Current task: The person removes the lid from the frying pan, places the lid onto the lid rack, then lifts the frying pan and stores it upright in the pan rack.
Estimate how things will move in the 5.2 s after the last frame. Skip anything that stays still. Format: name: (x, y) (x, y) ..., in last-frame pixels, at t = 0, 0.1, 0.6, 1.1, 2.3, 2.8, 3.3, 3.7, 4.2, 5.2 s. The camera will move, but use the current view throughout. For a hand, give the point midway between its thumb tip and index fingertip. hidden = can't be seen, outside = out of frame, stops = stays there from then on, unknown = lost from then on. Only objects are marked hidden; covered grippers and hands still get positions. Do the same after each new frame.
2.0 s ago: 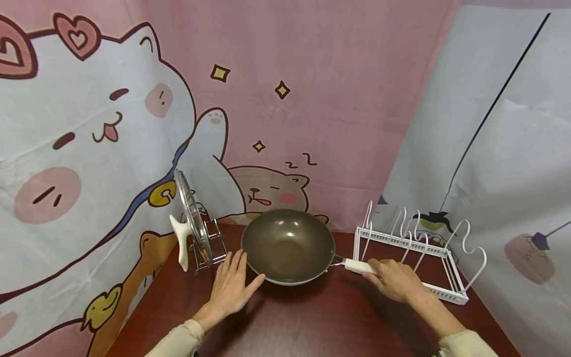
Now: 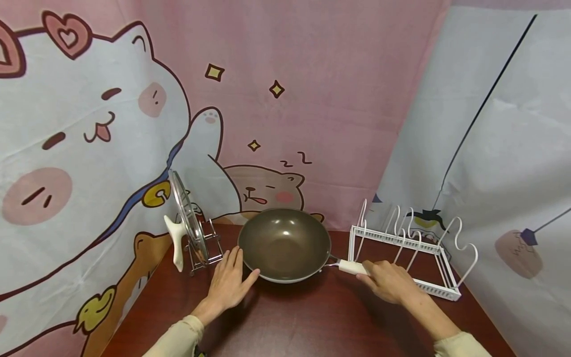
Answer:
left hand: (255, 261) (256, 260) (256, 260) (261, 262) (261, 260) (261, 258) (261, 257) (260, 255) (263, 255) (269, 264)
right hand: (368, 277) (368, 278) (367, 281) (368, 285) (365, 292) (364, 295) (362, 299) (359, 300) (357, 301) (354, 305)

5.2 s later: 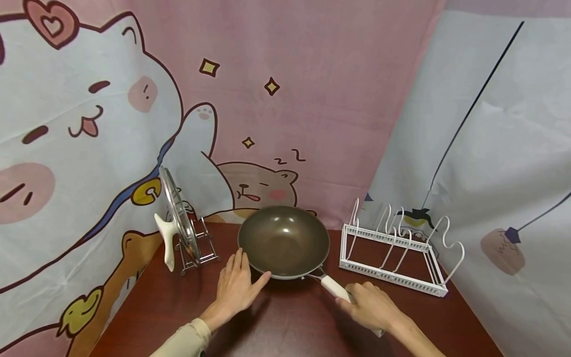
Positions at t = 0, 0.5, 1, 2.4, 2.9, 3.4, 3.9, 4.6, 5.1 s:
left hand: (262, 263) (262, 261) (261, 260) (260, 257) (260, 256) (259, 254) (259, 252) (258, 251) (265, 256)
right hand: (347, 303) (345, 308) (342, 311) (333, 315) (329, 319) (325, 322) (320, 323) (314, 324) (308, 325)

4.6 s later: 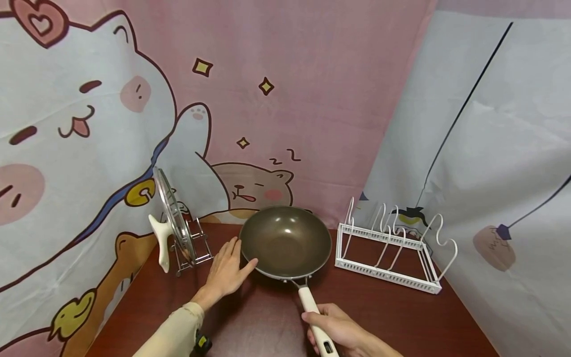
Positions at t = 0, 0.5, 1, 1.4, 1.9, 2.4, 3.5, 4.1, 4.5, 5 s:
left hand: (254, 251) (261, 256) (261, 259) (261, 257) (261, 257) (261, 256) (280, 280) (286, 300) (291, 312) (298, 320)
right hand: (310, 323) (304, 324) (298, 325) (295, 326) (292, 325) (291, 322) (302, 306) (303, 300) (300, 298) (295, 298)

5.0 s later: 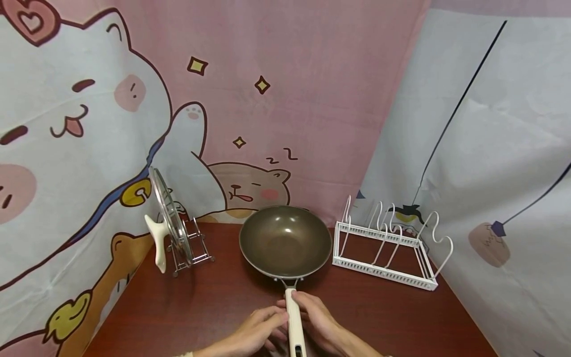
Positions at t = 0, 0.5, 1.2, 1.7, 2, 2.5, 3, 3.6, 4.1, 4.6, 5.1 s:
left hand: (296, 318) (307, 330) (311, 335) (317, 338) stops

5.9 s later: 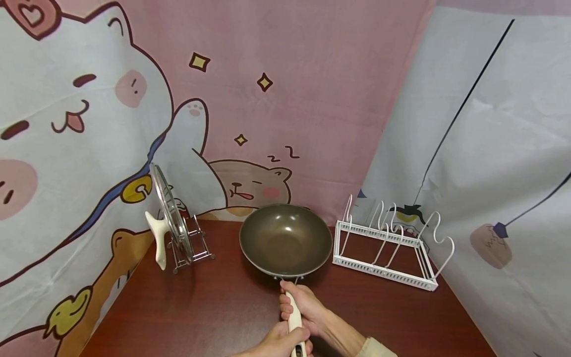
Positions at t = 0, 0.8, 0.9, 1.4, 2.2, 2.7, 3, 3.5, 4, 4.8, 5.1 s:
dark frying pan with a cream handle: (285, 241) (284, 241) (284, 240) (282, 239) (282, 238) (282, 235) (282, 234) (282, 232) (284, 230) (287, 225) (289, 225)

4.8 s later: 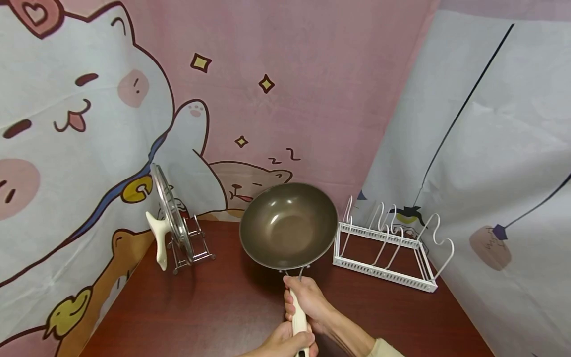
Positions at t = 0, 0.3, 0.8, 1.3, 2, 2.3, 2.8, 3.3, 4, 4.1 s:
dark frying pan with a cream handle: (288, 226) (290, 226) (291, 225) (291, 224) (292, 221) (294, 220) (297, 220) (298, 219) (301, 216) (302, 216)

